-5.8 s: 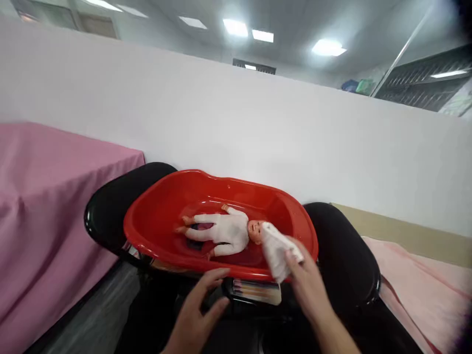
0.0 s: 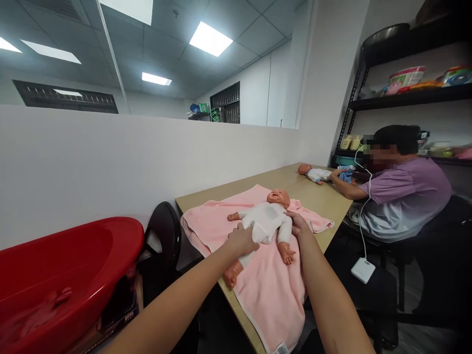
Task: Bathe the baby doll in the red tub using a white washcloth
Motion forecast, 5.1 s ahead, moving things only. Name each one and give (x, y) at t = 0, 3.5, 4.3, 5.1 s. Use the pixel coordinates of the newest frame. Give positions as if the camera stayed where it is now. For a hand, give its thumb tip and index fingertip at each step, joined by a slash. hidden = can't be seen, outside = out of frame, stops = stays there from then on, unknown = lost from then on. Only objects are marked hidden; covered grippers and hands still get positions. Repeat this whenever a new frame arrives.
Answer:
left hand: (259, 246)/(250, 232) outside/(276, 339) (264, 351)/(277, 341) (268, 350)/(279, 344)

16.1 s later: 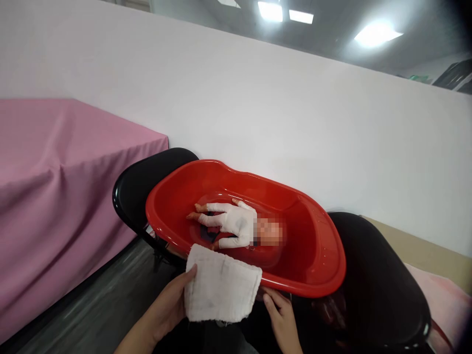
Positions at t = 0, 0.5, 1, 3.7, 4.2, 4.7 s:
white washcloth with small prints: (221, 286) (233, 296) (229, 297) (237, 334) (244, 312) (245, 313)
right hand: (264, 292)/(256, 287) (270, 319)/(266, 328) (268, 295)/(255, 286) unknown

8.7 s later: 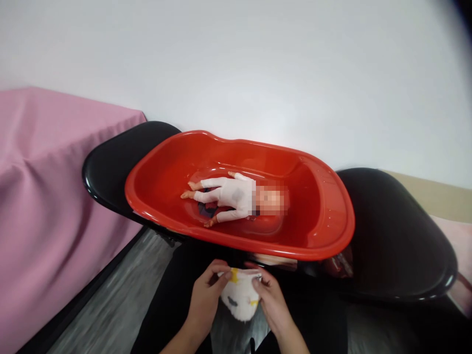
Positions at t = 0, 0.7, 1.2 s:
white washcloth with small prints: (240, 294) (281, 170) hidden
right hand: (251, 280)/(244, 266) (287, 171)/(283, 166) unknown

